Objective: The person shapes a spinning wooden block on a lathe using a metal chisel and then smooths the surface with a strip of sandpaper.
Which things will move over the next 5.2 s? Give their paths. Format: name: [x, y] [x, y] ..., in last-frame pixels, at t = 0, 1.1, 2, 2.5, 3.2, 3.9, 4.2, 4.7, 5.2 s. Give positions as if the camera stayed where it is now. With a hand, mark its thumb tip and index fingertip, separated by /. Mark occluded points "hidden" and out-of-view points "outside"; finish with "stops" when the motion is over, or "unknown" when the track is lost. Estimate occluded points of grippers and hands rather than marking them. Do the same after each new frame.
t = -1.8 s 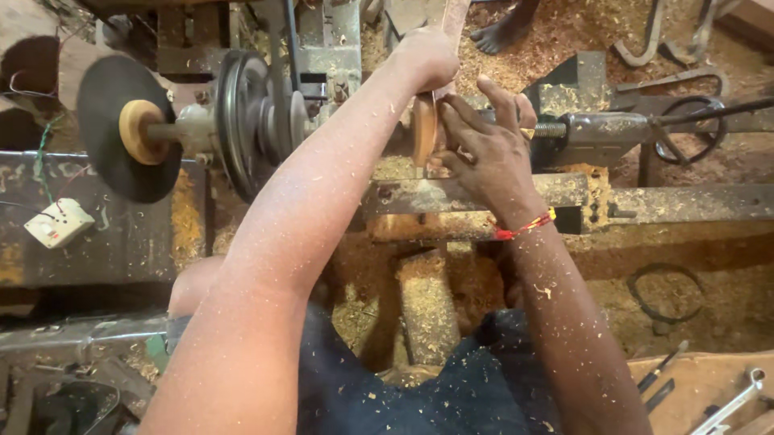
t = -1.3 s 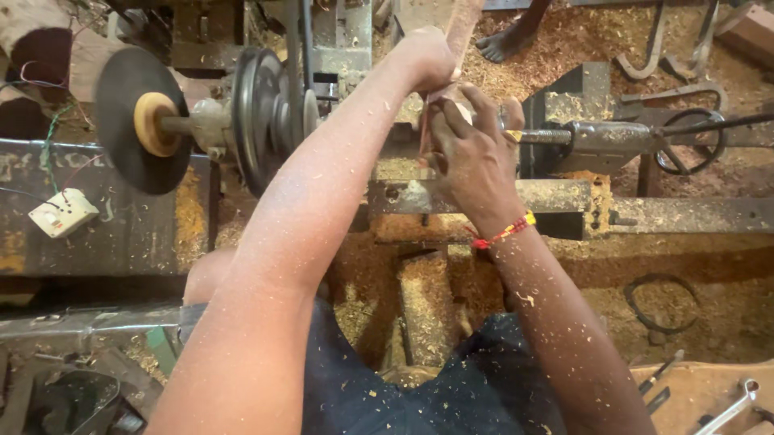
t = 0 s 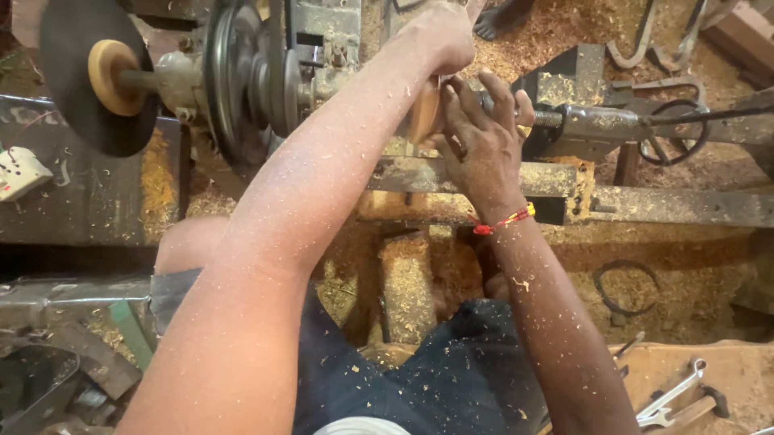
strip of sandpaper: [445, 80] [448, 89] [449, 85] [445, 88] [445, 92] [478, 69] [502, 119] [426, 98] [427, 103]
left hand: [457, 46]/outside [453, 57]/[453, 48] [457, 51]/[459, 44] [456, 56]/[460, 48] [458, 57]/[475, 27] [471, 52]/[476, 30] [514, 68]/[514, 63] [426, 54]/[415, 41] [419, 61]/[410, 54]
right hand: [431, 137]/[447, 93] [429, 144]/[445, 94] [428, 132]/[442, 95] [421, 134]/[437, 102] [416, 134]/[433, 97] [429, 142]/[456, 96] [473, 149]/[489, 116] [438, 135]/[443, 97] [442, 131]/[443, 99]

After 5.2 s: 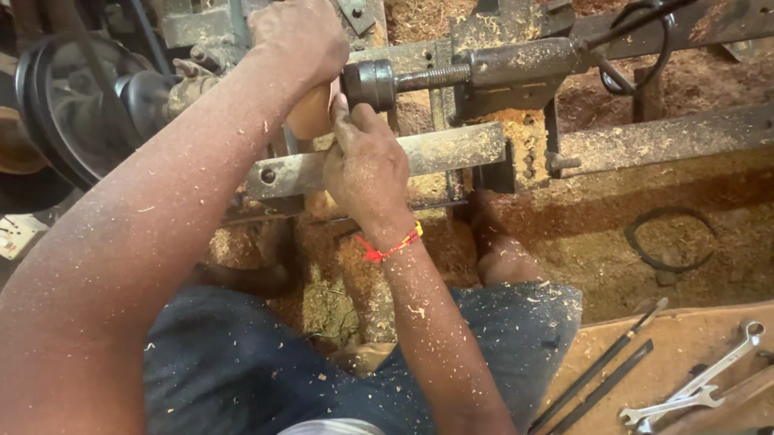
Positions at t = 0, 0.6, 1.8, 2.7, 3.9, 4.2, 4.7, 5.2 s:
strip of sandpaper: [335, 92] [346, 90] [338, 94] [371, 197] [411, 86] [390, 110] [391, 105] [388, 95]
left hand: [324, 35]/[316, 26] [359, 33]/[353, 26] [349, 49]/[343, 38] unknown
right hand: [343, 133]/[333, 95] [352, 129]/[344, 93] [349, 142]/[336, 105] [382, 263]/[371, 250] [402, 149]/[376, 141] [388, 154]/[375, 165] [388, 139]/[382, 168] [377, 121]/[370, 147]

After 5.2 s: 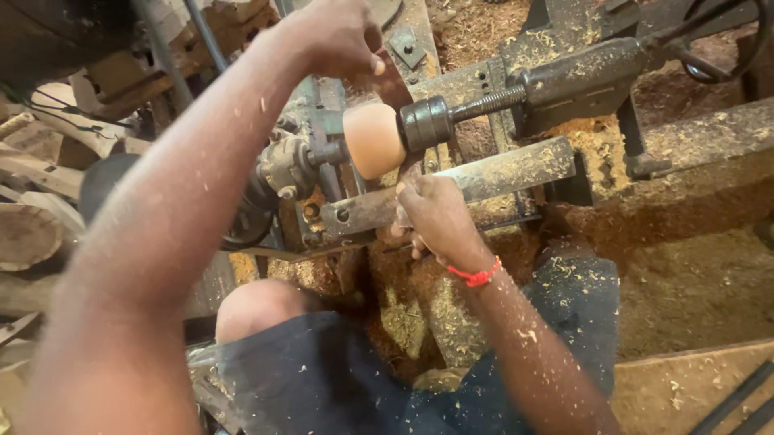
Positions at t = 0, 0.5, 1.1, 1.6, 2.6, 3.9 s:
strip of sandpaper: [409, 160] [389, 175] [380, 177] [382, 169] [399, 164] [405, 74]
left hand: [376, 69]/[370, 61] [380, 79]/[380, 57] [378, 76]/[384, 52] [382, 63]/[387, 45] [400, 97]/[409, 85] [411, 11]/[414, 2]
right hand: [400, 184]/[397, 205] [394, 195]/[394, 213] [385, 197]/[384, 214] [384, 188]/[383, 211] [393, 186]/[384, 201] [413, 162]/[410, 109]

